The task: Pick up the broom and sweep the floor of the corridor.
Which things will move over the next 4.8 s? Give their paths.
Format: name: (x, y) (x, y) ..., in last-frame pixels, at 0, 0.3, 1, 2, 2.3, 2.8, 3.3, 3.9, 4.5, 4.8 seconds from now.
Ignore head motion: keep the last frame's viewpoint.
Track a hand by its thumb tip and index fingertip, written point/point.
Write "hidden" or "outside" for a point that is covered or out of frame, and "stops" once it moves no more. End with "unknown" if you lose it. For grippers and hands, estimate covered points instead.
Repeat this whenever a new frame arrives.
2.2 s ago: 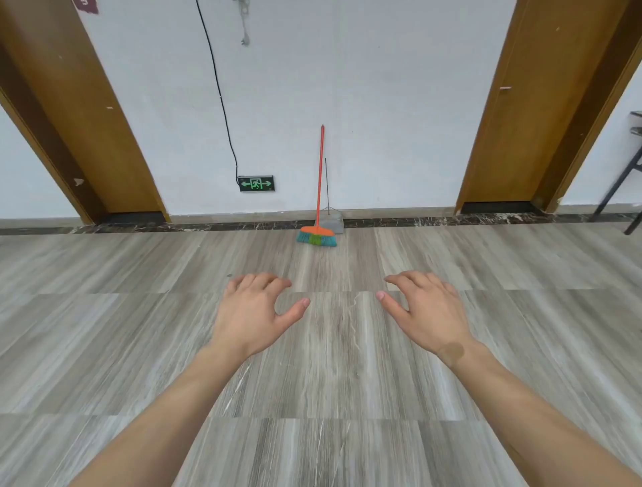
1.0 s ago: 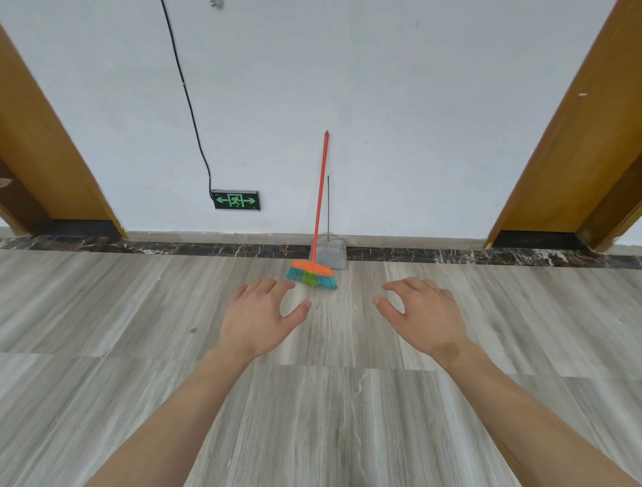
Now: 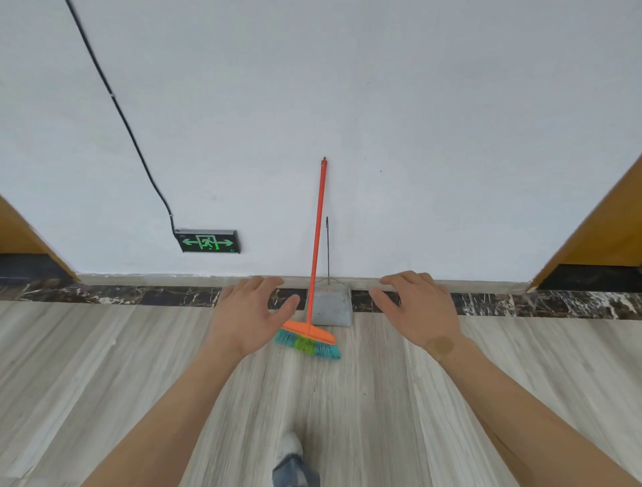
orange broom with blue-green bristles: (314, 271) (314, 271) (314, 271) (314, 271) (324, 265) (336, 259) (374, 274) (434, 323) (571, 406) outside
left hand: (295, 297)/(282, 280) (269, 232)/(265, 229) (279, 184)/(277, 187) (286, 171)/(285, 176) (276, 175)/(275, 180) (318, 201)/(312, 200) (336, 228)/(328, 220) (417, 269)/(406, 265) (576, 325)/(562, 315) outside
right hand: (375, 289)/(380, 281) (338, 228)/(345, 226) (316, 185)/(322, 189) (317, 165)/(331, 169) (313, 168)/(317, 173) (310, 138)/(313, 144) (424, 128)/(424, 134) (579, 224)/(573, 232) outside outside

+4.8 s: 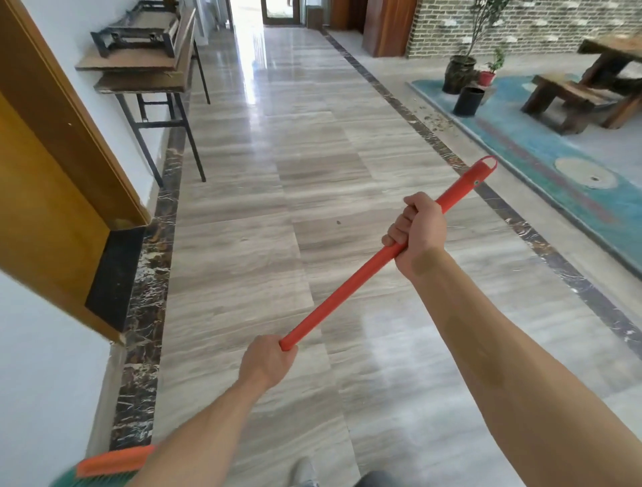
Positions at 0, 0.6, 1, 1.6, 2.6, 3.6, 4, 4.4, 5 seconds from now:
orange broom with blue-green bristles: (311, 321) (343, 198) (353, 166) (366, 156) (404, 131) (413, 116) (418, 112) (426, 105) (422, 99)
left hand: (293, 343)/(284, 362) (364, 179)/(353, 189) (381, 91)/(377, 90) (338, 58)/(335, 63) (387, 73)/(381, 78) (396, 50)/(393, 56) (404, 47)/(401, 51) (405, 41)/(403, 46) (405, 39)/(403, 42)
right hand: (403, 208)/(423, 222) (411, 64)/(421, 74) (383, 115)/(380, 111) (380, 99)/(382, 106) (422, 67)/(430, 69) (428, 56)/(424, 56) (434, 51)/(430, 55) (434, 44)/(431, 47) (428, 42)/(427, 41)

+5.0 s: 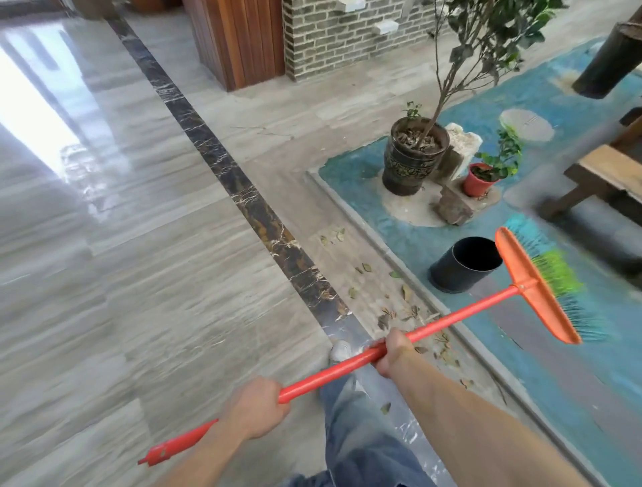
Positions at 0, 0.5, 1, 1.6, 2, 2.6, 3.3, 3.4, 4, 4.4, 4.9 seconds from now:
orange broom with blue-green bristles: (376, 352) (357, 244) (326, 238) (390, 266) (441, 300) (356, 254) (451, 326) (459, 332) (423, 295) (444, 331) (437, 341)
left hand: (285, 404)/(277, 412) (313, 303)/(310, 311) (343, 258)/(337, 257) (347, 286)/(346, 287) (414, 285)/(411, 290) (361, 269)/(359, 271) (466, 349)/(462, 357) (471, 350)/(460, 354) (423, 293)/(424, 294) (449, 355)/(440, 359) (427, 361)/(419, 354)
right hand: (386, 327)/(382, 335) (334, 264)/(341, 259) (331, 250)/(326, 249) (401, 274)/(401, 277) (456, 306)/(456, 311) (375, 273)/(371, 266) (484, 349)/(470, 339) (489, 353)/(473, 341) (427, 294)/(424, 295) (457, 355)/(448, 355) (427, 356)/(437, 351)

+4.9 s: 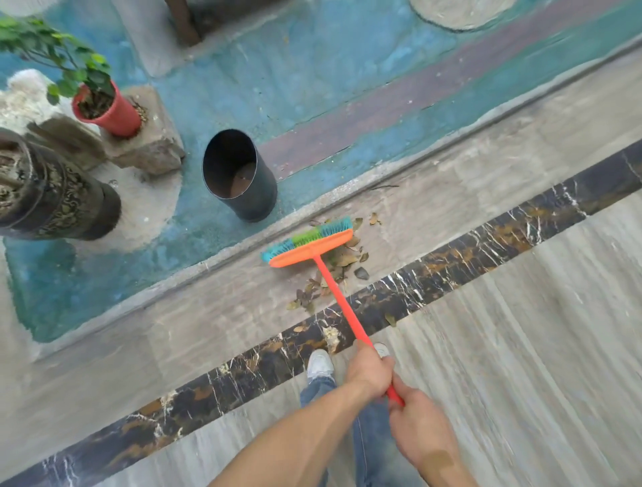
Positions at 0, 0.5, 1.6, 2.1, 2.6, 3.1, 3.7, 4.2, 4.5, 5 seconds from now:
orange broom with blue-green bristles: (359, 331) (386, 324) (450, 267) (426, 332) (405, 344) (359, 370) (327, 371) (533, 342) (520, 361) (451, 348)
left hand: (384, 352)/(368, 349) (404, 350)/(384, 345) (450, 290)/(435, 276) (445, 367)/(420, 334) (424, 372)/(403, 366) (384, 386)/(361, 375) (341, 370)/(348, 376) (506, 332)/(501, 341) (543, 379)/(505, 370) (447, 338)/(430, 324)
right hand: (390, 389)/(379, 354) (416, 385)/(403, 355) (445, 313)/(439, 300) (455, 379)/(448, 381) (444, 420)/(427, 384) (404, 438)/(384, 394) (367, 381)/(353, 380) (578, 351)/(532, 348) (637, 435)/(576, 400) (465, 381)/(451, 358)

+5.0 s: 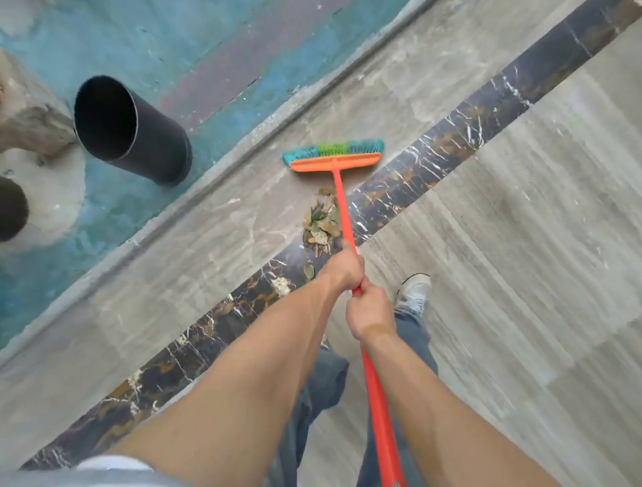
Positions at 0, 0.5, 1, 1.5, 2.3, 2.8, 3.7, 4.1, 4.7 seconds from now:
orange broom with blue-green bristles: (354, 271) (353, 378) (368, 403) (53, 444) outside outside outside outside outside
left hand: (354, 262)/(340, 252) (366, 399)/(345, 373) (360, 362)/(361, 349) (144, 413)/(149, 422) outside outside outside outside outside
right hand: (359, 301)/(350, 281) (367, 474)/(354, 428) (394, 460)/(368, 465) outside unknown

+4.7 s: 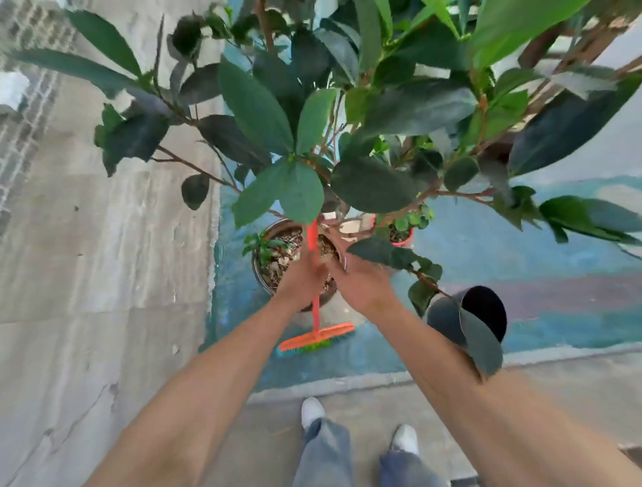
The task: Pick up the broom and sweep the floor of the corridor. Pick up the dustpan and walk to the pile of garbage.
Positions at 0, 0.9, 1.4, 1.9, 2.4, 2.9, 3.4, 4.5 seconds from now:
left hand: (323, 263)/(323, 250) outside unknown

